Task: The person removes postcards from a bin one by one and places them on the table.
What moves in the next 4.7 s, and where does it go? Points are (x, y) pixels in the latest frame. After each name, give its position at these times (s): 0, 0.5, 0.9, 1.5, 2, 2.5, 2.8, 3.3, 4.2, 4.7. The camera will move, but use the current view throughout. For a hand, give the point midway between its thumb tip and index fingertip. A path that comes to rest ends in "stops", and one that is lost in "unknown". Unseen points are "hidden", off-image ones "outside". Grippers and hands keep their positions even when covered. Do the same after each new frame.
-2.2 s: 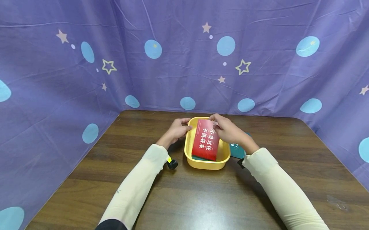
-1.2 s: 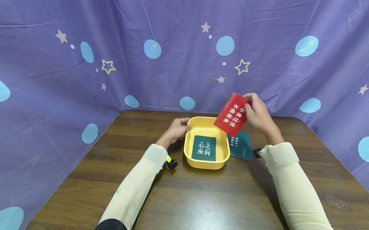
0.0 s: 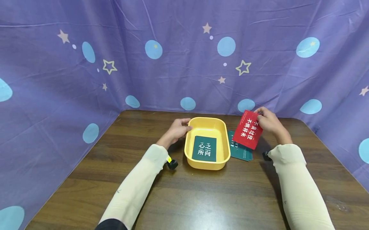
red postcard with large white characters: (248, 130) (244, 139) (241, 141) (239, 144) stops
right hand: (252, 115) (242, 125) (236, 131) (235, 133) (234, 136) (234, 137) (231, 127) (221, 119) (201, 136) (200, 141)

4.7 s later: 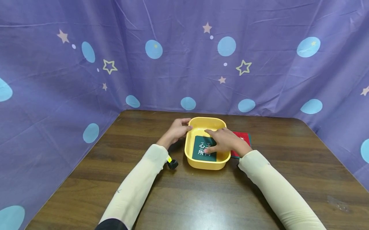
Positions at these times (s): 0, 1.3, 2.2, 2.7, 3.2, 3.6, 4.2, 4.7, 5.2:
green postcard with four large characters: (205, 149) (204, 146) (205, 143) (209, 134) (221, 122) (233, 118) (245, 122) (243, 134) (242, 140)
right hand: (200, 141) (201, 141) (204, 129) (210, 119) (225, 107) (239, 104) (250, 107) (244, 118) (237, 130)

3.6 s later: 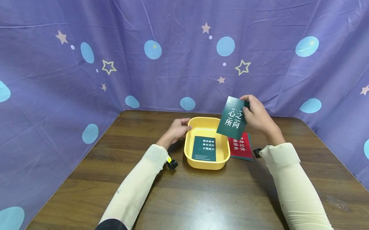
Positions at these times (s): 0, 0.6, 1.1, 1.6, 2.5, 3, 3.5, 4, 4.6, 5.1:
green postcard with four large characters: (233, 118) (245, 121) (243, 133) (241, 139) (241, 145) stops
right hand: (239, 103) (250, 106) (244, 118) (237, 129) (234, 137) (231, 127) (218, 119) (205, 127) (199, 137) (199, 143)

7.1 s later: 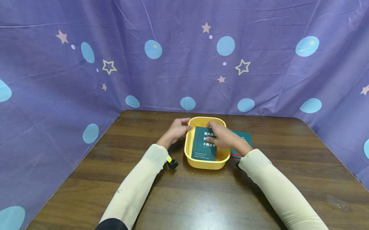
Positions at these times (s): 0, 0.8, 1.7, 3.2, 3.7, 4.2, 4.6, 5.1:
green postcard with three text lines and fine print: (204, 144) (216, 125) (246, 119) (240, 145) stops
right hand: (202, 134) (220, 110) (252, 104) (232, 137) (233, 135) (219, 122) (208, 129) (201, 141)

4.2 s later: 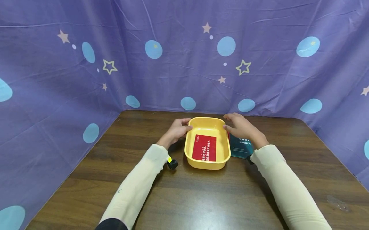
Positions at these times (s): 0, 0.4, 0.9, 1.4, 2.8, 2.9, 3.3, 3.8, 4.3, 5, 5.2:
red postcard with two long text lines: (205, 148) (205, 148) (205, 148) (205, 148) (205, 145) (205, 144) (210, 136) (223, 122) (244, 117) (246, 134) (244, 138)
right hand: (220, 122) (208, 129) (201, 141) (202, 146) (203, 140) (204, 136) (211, 122) (227, 108) (251, 103) (247, 120) (243, 125)

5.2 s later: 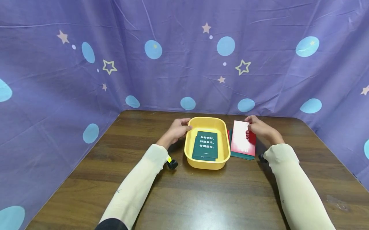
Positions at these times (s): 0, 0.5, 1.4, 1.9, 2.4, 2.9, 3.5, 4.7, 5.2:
right hand: (243, 125) (239, 131) (232, 124) (217, 119) (204, 129) (201, 137) (201, 142) (202, 146) (202, 146)

